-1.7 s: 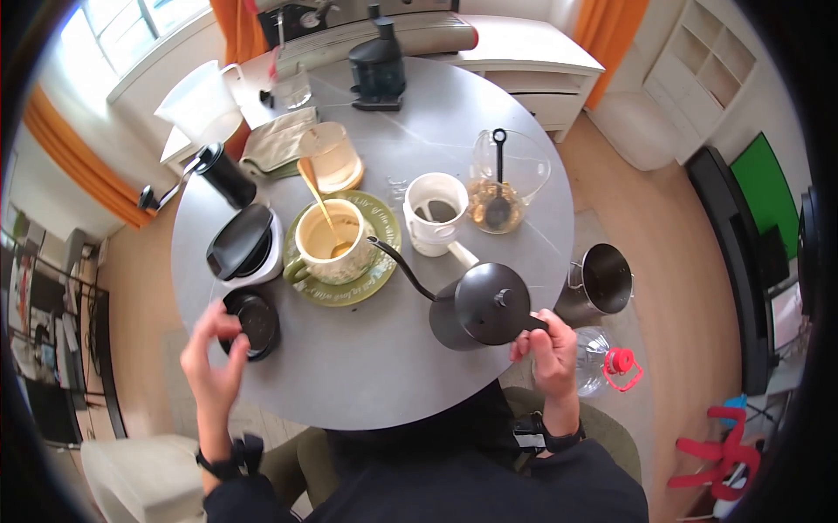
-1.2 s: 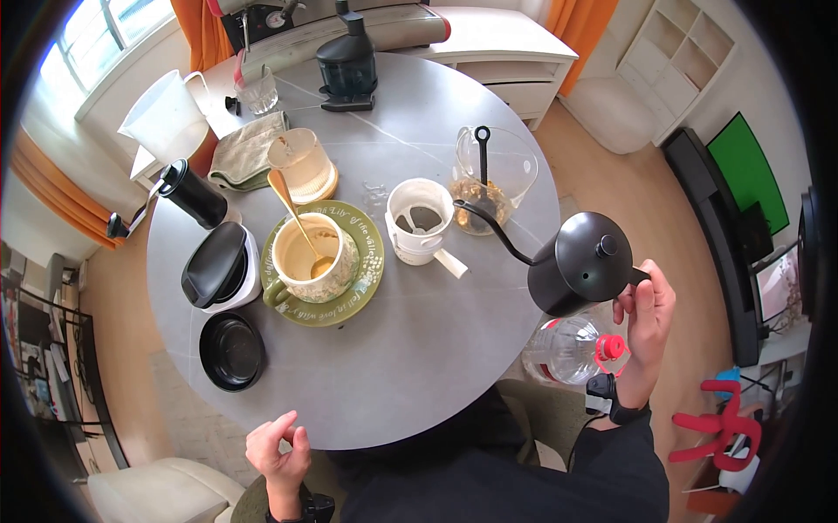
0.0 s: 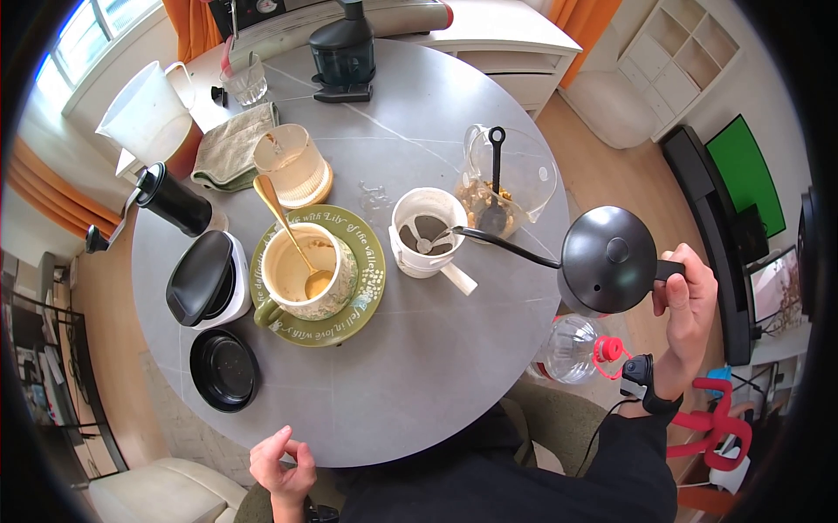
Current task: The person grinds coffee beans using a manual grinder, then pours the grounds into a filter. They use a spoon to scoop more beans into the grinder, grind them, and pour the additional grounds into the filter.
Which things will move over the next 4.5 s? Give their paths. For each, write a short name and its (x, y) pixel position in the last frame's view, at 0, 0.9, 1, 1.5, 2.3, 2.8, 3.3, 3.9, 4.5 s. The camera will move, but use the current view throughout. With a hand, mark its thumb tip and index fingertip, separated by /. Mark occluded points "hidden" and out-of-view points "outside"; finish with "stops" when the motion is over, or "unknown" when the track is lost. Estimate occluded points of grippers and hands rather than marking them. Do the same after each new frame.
black gooseneck kettle: (606, 261) (576, 289) (548, 313) (456, 364) (435, 376) stops
white coffee filter dripper: (428, 225) (428, 225) (428, 225) (428, 225) (424, 206) (430, 226) (410, 195) (237, 210) (238, 231)
white cup with straight handle: (423, 264) (423, 264) (423, 264) (423, 264) (423, 264) (428, 266) (422, 243) (319, 208) (316, 221)
left hand: (303, 442)/(284, 428) (313, 450)/(304, 439) (306, 454)/(301, 441) (344, 332)/(338, 239) (444, 244)/(414, 146) (446, 267)/(438, 172) (425, 235)/(392, 126) (250, 250)/(204, 159) (247, 266)/(202, 181)
right hand: (675, 279)/(660, 285) (641, 286)/(616, 291) (611, 300)/(586, 311) (509, 363)/(516, 367) (485, 384)/(493, 373) (474, 286)/(463, 286) (448, 270)/(446, 286) (350, 245)/(370, 254) (344, 256)/(364, 259)

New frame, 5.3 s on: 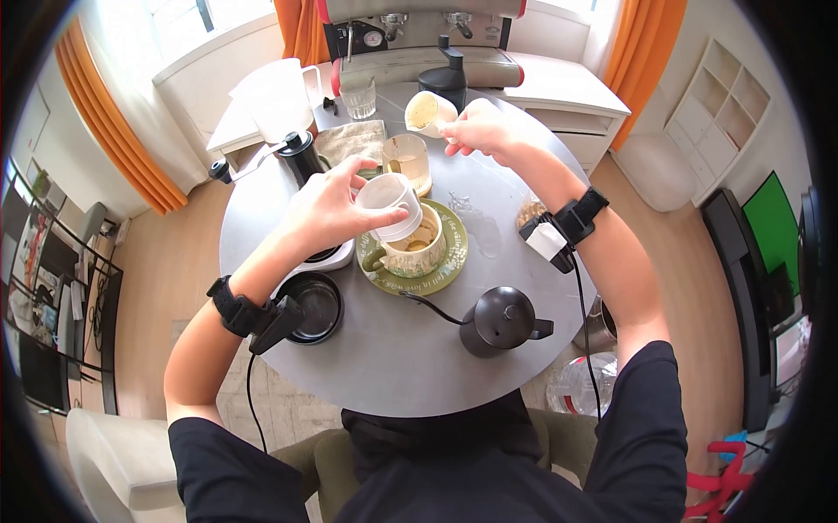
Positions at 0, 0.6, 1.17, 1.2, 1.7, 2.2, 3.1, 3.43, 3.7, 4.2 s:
black gooseneck kettle: (499, 322) (499, 322) (499, 322) (499, 322) (499, 322) (499, 322) (511, 304) (521, 284) stops
white coffee filter dripper: (389, 207) (384, 207) (394, 178) (402, 174) (506, 205) stops
white cup with straight handle: (431, 115) (423, 117) (486, 185) (491, 193) (499, 239) stops
black manual coffee grinder body: (302, 158) (302, 158) (302, 158) (302, 158) (302, 158) (302, 158) (302, 158) (305, 168) (304, 166) (346, 213)
grinder lid with crank handle: (288, 143) (288, 143) (288, 143) (288, 143) (288, 143) (288, 143) (288, 143) (288, 145) (286, 142) (307, 164)
left hand: (402, 216)/(368, 170) (396, 216)/(365, 171) (400, 172)/(368, 147) (407, 168)/(374, 142) (518, 224)/(495, 164) (517, 231)/(502, 172) (296, 196)/(276, 190) (321, 174)/(302, 166) (322, 166)/(305, 159) (371, 230)/(350, 197)
right hand: (445, 134)/(451, 142) (434, 133)/(447, 148) (505, 203)/(501, 222) (511, 213)/(507, 231) (515, 248)/(511, 266) (519, 247)/(513, 265) (552, 309)/(553, 312) (563, 288)/(561, 291) (568, 280)/(565, 278) (518, 349)/(528, 326)

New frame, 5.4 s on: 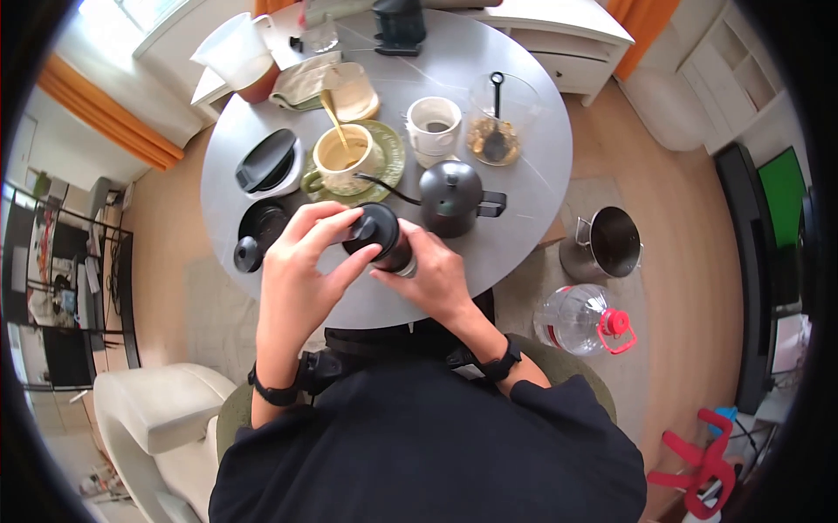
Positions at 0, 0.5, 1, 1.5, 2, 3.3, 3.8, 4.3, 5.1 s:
grinder lid with crank handle: (363, 230) (313, 216) (280, 261) (286, 248) (296, 255) (296, 254) (299, 254) (302, 251) (307, 248)
black long-handled scoop: (496, 118) (496, 118) (496, 114) (508, 116) (501, 113) (511, 103) (514, 114) (505, 111) (501, 102)
left hand: (370, 248)/(357, 210) (285, 239)/(284, 221) (266, 271)/(268, 259) (282, 269)/(279, 254) (282, 270)/(283, 256) (282, 269)/(284, 256) (284, 269)/(285, 258) (287, 266)/(289, 255) (290, 264)/(292, 252)
right hand: (379, 272)/(394, 219) (408, 282)/(420, 232) (495, 81)/(504, 72) (513, 85)/(519, 75) (511, 89)/(514, 85) (521, 79)/(525, 80) (520, 91)/(522, 88) (516, 84)/(526, 88) (513, 84)/(520, 83)

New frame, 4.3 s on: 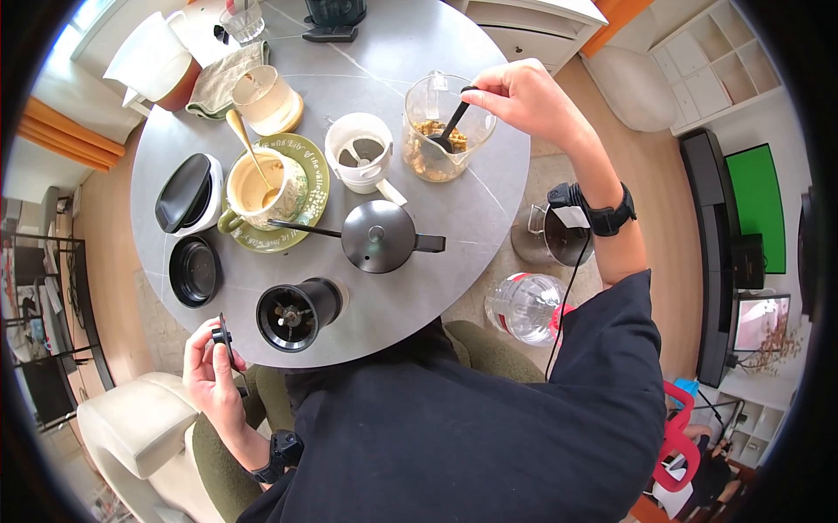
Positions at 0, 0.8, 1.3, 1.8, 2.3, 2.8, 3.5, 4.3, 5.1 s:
grinder lid with crank handle: (223, 340) (226, 338) (227, 339) (229, 338) (229, 339) (236, 339) (235, 346) (253, 341) (262, 335)
black long-handled scoop: (450, 126) (446, 114) (443, 116) (449, 111) (466, 102) (367, 214) (308, 360) (526, 88) (461, 138)
left hand: (215, 340)/(215, 322) (218, 339)/(218, 320) (219, 340)/(219, 322) (221, 338)/(221, 320) (219, 341)/(218, 323) (236, 349)/(225, 328) (234, 354)/(222, 333) (264, 355)/(236, 332) (278, 344)/(255, 324)
right hand: (467, 94)/(480, 97) (464, 95)/(472, 91) (459, 94)/(467, 97) (475, 82)/(476, 92) (503, 67)/(503, 83) (459, 109)/(450, 134) (399, 342)/(393, 321) (621, 87)/(603, 100) (508, 113)/(521, 128)

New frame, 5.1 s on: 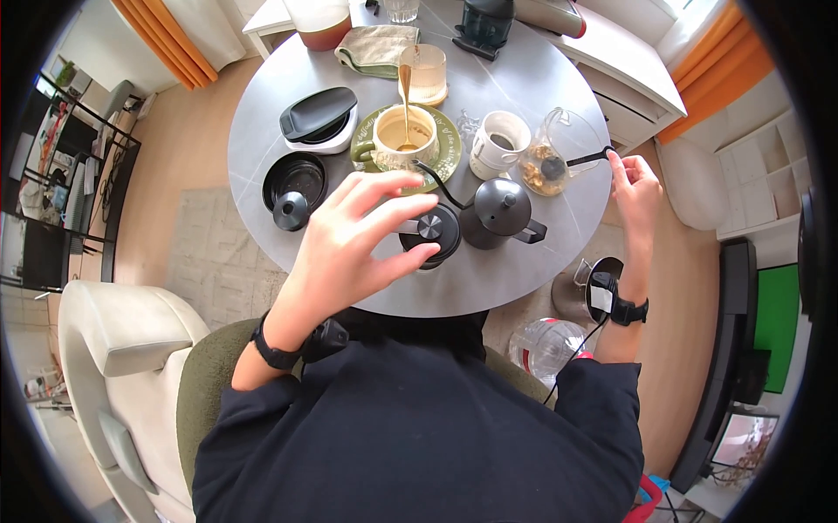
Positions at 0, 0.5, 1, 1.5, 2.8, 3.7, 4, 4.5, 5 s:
black manual coffee grinder body: (429, 242) (417, 248) (394, 238) (385, 233) (384, 209) (388, 230) stops
grinder lid with crank handle: (423, 226) (433, 231) (402, 220) (382, 227) (361, 207) (363, 224) (385, 216) (388, 222) (374, 216)
black long-handled scoop: (577, 161) (384, 166) stops
left hand: (430, 241)/(428, 211) (432, 281)/(423, 224) (410, 269)/(408, 233) (399, 259)/(399, 216) (408, 257)/(399, 226) (396, 258)/(397, 221) (400, 258)/(392, 221) (398, 259)/(395, 216) (396, 257)/(389, 219)
right hand: (613, 155)/(617, 170) (402, 207)/(366, 185) (382, 121)/(355, 103) (473, 370)/(435, 349) (282, 297)/(272, 285) (349, 372)/(316, 352) (297, 149)/(294, 124) (471, 360)/(447, 328) (271, 167)/(263, 147)

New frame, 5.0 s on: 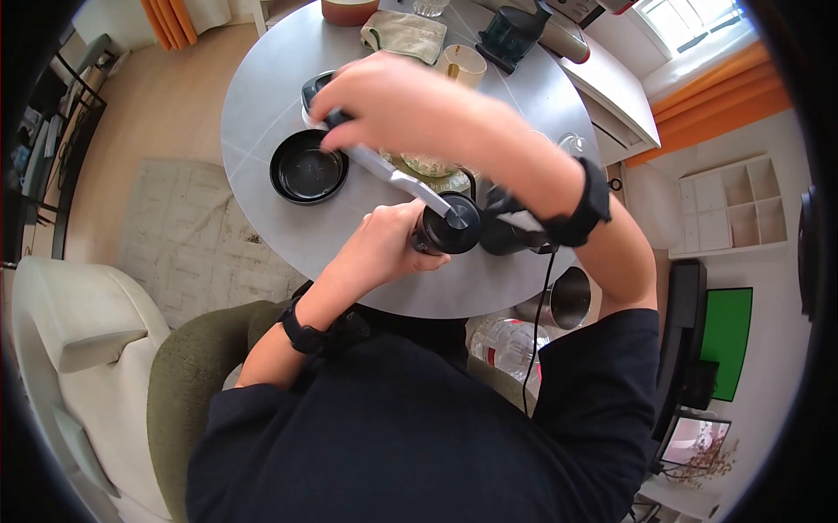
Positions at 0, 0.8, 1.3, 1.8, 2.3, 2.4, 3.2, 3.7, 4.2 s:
right hand: (332, 143)/(322, 116) (427, 381)/(378, 361) (510, 138)/(508, 115) (410, 374)/(380, 353) (535, 168)/(536, 143) (567, 248)/(565, 219) (509, 138)/(508, 111) (384, 350)/(368, 335) (520, 150)/(528, 128)

